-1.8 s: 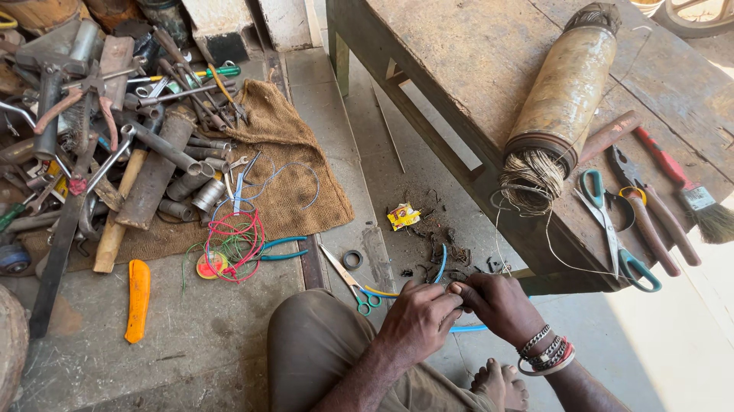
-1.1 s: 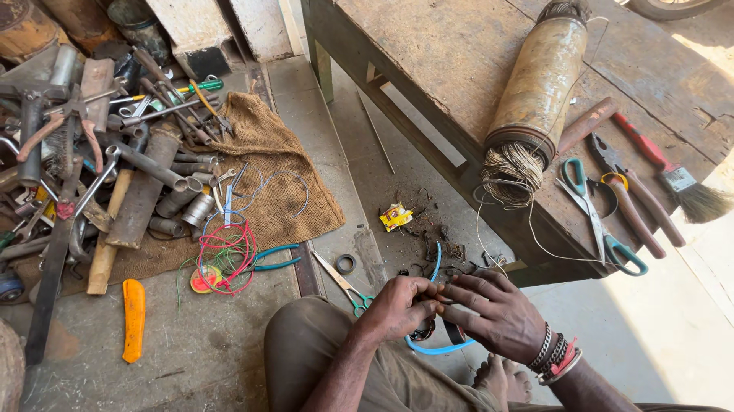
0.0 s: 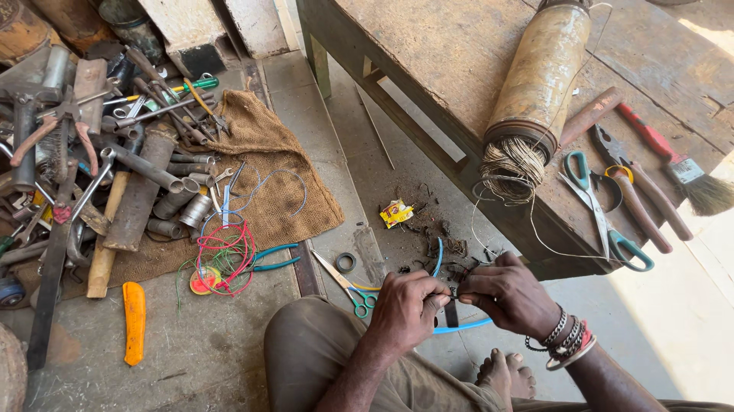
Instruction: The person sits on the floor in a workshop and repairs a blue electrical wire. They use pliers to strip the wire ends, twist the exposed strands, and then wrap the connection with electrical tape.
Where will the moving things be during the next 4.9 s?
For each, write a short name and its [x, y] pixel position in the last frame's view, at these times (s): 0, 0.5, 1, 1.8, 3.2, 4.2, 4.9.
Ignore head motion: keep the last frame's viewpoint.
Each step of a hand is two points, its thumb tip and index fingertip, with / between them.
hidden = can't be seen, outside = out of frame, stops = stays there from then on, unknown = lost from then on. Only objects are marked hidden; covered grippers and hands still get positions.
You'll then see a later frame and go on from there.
black electrical tape roll: [451, 314] [446, 318] [450, 319] [455, 270] [460, 274] [447, 317] [455, 271]
blue electrical cable: [460, 327] [448, 342] [447, 354] [461, 333] [456, 334] [445, 353] [461, 320]
left hand: [446, 299]/[443, 298] [431, 300]/[430, 297] [434, 303]/[436, 300] [445, 307]/[440, 298] [433, 298]/[435, 296] [428, 298]/[432, 295] [441, 301]/[441, 303]
right hand: [466, 304]/[461, 295] [460, 321]/[448, 291] [455, 303]/[453, 290] [465, 280]/[462, 251] [458, 295]/[468, 255] [460, 311]/[439, 298] [459, 274]/[452, 259]

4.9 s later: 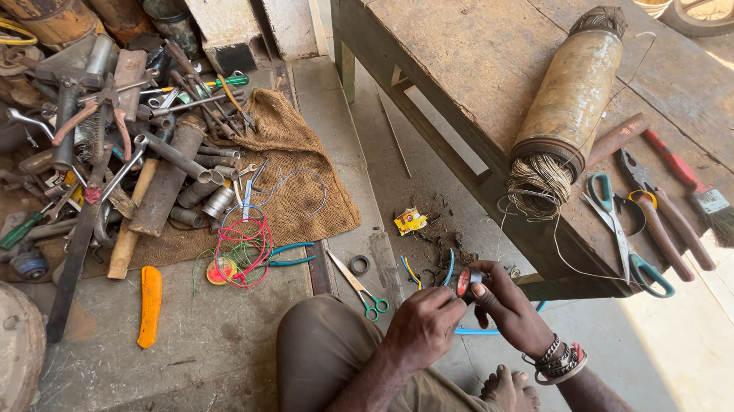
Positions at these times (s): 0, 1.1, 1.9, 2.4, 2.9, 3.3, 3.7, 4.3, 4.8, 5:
black electrical tape roll: [470, 283] [477, 318] [477, 318] [475, 324] [480, 286] [474, 304] [479, 310] [469, 285] [480, 309] [481, 314]
blue electrical cable: [475, 332] [454, 357] [467, 340] [454, 358] [477, 334] [471, 333] [459, 346] [473, 334] [481, 339] [473, 343]
left hand: [456, 312]/[456, 313] [448, 309]/[447, 305] [459, 306]/[455, 304] [457, 311]/[461, 306] [465, 316]/[454, 310] [460, 298]/[453, 297] [458, 314]/[458, 309] [461, 313]/[458, 311] [470, 317]/[463, 314] [462, 307]/[460, 306]
right hand: [475, 286]/[468, 271] [467, 336]/[475, 292] [472, 308]/[465, 297] [479, 330]/[469, 322] [481, 289]/[486, 270] [481, 306]/[475, 271] [487, 315]/[494, 303] [472, 296]/[494, 261] [475, 289]/[489, 275] [503, 310]/[511, 318]

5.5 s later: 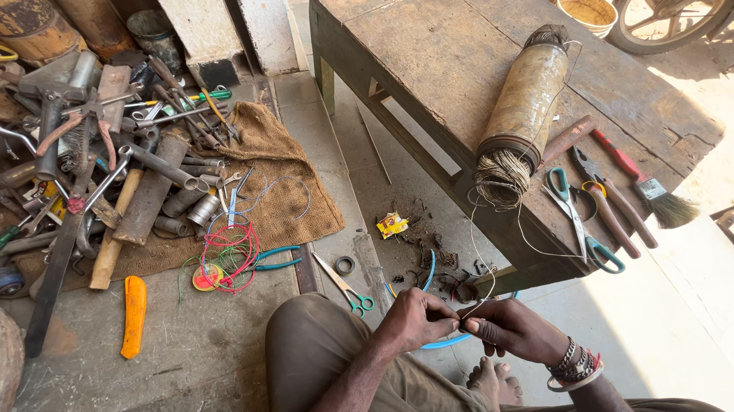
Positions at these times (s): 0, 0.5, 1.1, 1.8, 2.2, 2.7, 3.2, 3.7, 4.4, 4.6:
blue electrical cable: [448, 341] [444, 348] [465, 348] [449, 341] [454, 324] [448, 330] [453, 329] [458, 321] [464, 351] [466, 351]
left hand: [454, 326]/[455, 320] [453, 309]/[452, 306] [425, 269]/[425, 273] [436, 285]/[434, 275] [438, 281]/[439, 286] [441, 295]/[438, 295] [446, 293]/[440, 293] [436, 310]/[446, 295] [425, 305]/[428, 297] [426, 301]/[427, 298]
right hand: [471, 324]/[462, 326] [464, 334]/[452, 316] [449, 350]/[459, 342] [458, 303]/[441, 285] [475, 293]/[462, 281] [456, 300]/[458, 293] [463, 298]/[453, 285] [488, 280]/[492, 278] [472, 350]/[486, 350] [472, 351]/[489, 343]

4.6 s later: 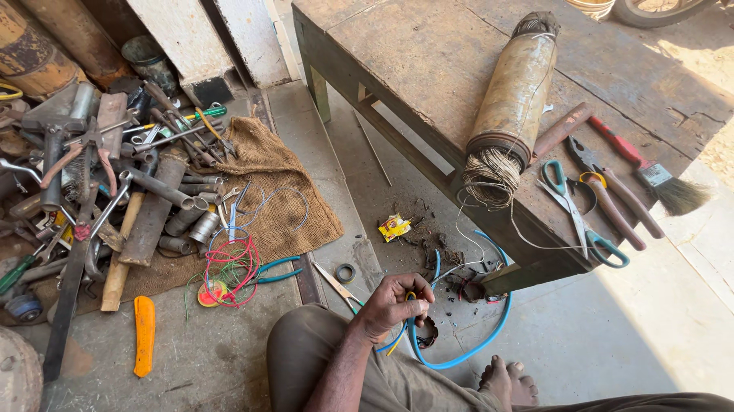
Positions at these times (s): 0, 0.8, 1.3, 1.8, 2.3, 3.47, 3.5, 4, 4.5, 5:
black electrical tape roll: hidden [461, 310] [460, 318] [489, 296] [453, 299] [455, 300] [455, 300] [455, 297] [453, 296] [470, 293]
blue electrical cable: [470, 354] [444, 350] [444, 353] [452, 345] [448, 345] [446, 340] [446, 340] [451, 334] [443, 341] [467, 327]
left hand: [427, 305]/[428, 301] [447, 306]/[445, 293] [443, 302]/[441, 303] [440, 308]/[441, 308] [438, 296]/[435, 294] [442, 295]/[441, 292] [442, 295]/[440, 292] [441, 293]/[442, 283] [435, 286]/[433, 283] [455, 309]/[452, 306]
right hand: [483, 351]/[500, 342] [454, 330]/[460, 289] [454, 336]/[455, 305] [511, 299]/[484, 270] [455, 314]/[452, 283] [458, 315]/[452, 286] [458, 313]/[452, 286] [460, 309]/[456, 290] [461, 310]/[473, 291] [462, 286]/[473, 279]

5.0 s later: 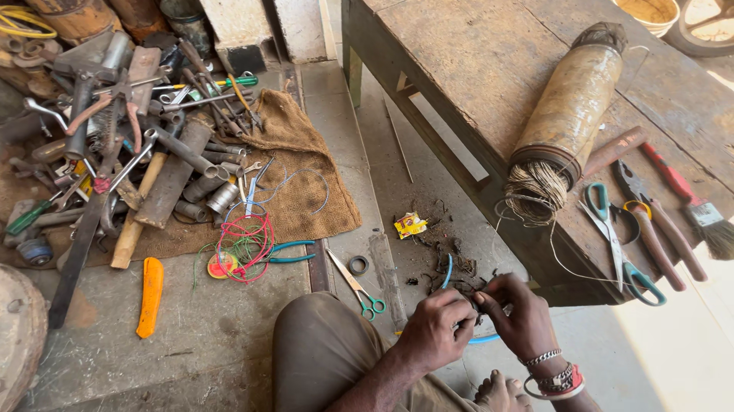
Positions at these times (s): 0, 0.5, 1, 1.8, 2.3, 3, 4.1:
black electrical tape roll: [486, 304] [489, 298] [469, 332] [481, 304] [472, 330] hidden [479, 287]
blue electrical cable: [482, 339] [475, 339] [456, 356] [478, 325] [454, 339] [450, 277] [473, 326]
left hand: [471, 319]/[469, 315] [468, 313]/[473, 298] [458, 310]/[464, 308] [472, 311]/[473, 300] [462, 309]/[468, 308] [473, 322]/[475, 301] [460, 318]/[456, 314]
right hand: [479, 296]/[492, 290] [485, 313]/[484, 304] [481, 330]/[479, 303] [481, 308]/[478, 310] [478, 334]/[472, 324] [473, 299]/[474, 306] [478, 302]/[485, 269]

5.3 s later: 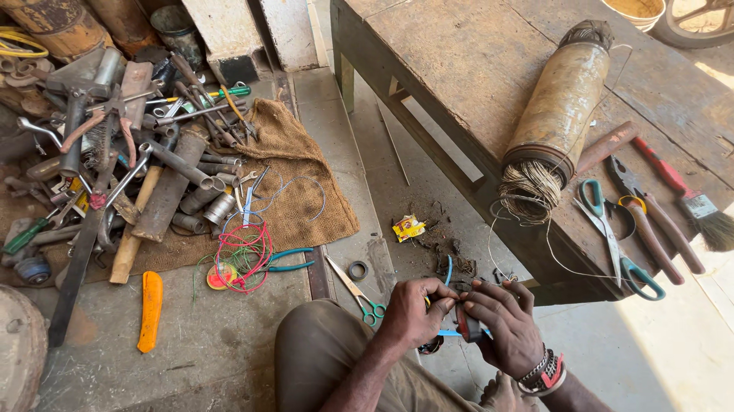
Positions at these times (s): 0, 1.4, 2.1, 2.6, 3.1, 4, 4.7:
black electrical tape roll: [468, 322] [461, 335] [461, 334] [462, 334] [480, 300] [459, 330] [468, 291]
blue electrical cable: [451, 333] [442, 350] [473, 340] [445, 352] [467, 346] [455, 350] [474, 336]
left hand: [451, 302]/[452, 300] [445, 310]/[451, 305] [466, 325]/[466, 304] [446, 317]/[451, 313] [453, 319]/[453, 316] [444, 315]/[451, 310] [460, 323]/[454, 317]
right hand: [468, 325]/[466, 303] [466, 333]/[454, 315] [473, 303]/[478, 311] [479, 344]/[467, 321] [475, 324]/[486, 278] [480, 329]/[475, 300] [470, 295]/[470, 281]

